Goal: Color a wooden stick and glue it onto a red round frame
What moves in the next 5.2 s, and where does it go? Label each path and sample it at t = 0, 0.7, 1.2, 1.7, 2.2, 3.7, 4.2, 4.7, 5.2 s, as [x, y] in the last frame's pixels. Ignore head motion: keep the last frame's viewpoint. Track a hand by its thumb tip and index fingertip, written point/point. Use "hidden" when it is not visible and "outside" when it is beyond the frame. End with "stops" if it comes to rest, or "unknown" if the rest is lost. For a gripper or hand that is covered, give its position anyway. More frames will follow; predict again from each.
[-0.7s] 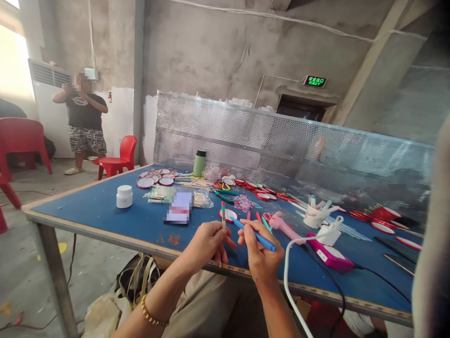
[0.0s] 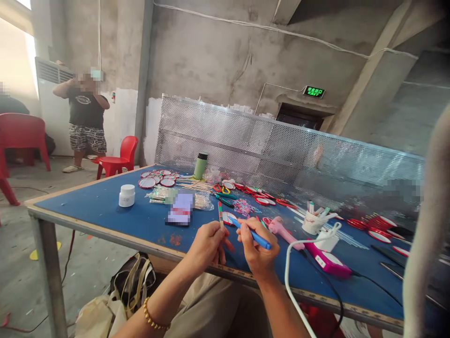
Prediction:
wooden stick with colored stripes: [221, 216] [231, 210] [231, 214] stops

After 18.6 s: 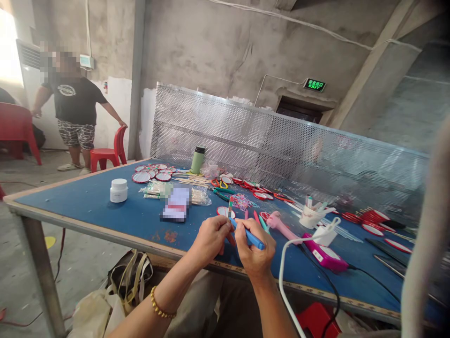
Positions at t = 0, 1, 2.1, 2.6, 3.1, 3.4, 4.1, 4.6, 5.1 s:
blue marker pen: [247, 234] [249, 235] [252, 236] [248, 236] [251, 234] [258, 233] [248, 233] stops
right hand: [241, 222]/[234, 224] [243, 223]/[236, 225] [245, 223]/[238, 224] [243, 224]/[237, 224] [245, 222]/[239, 222] [249, 221]/[245, 218] [241, 224]/[234, 221] stops

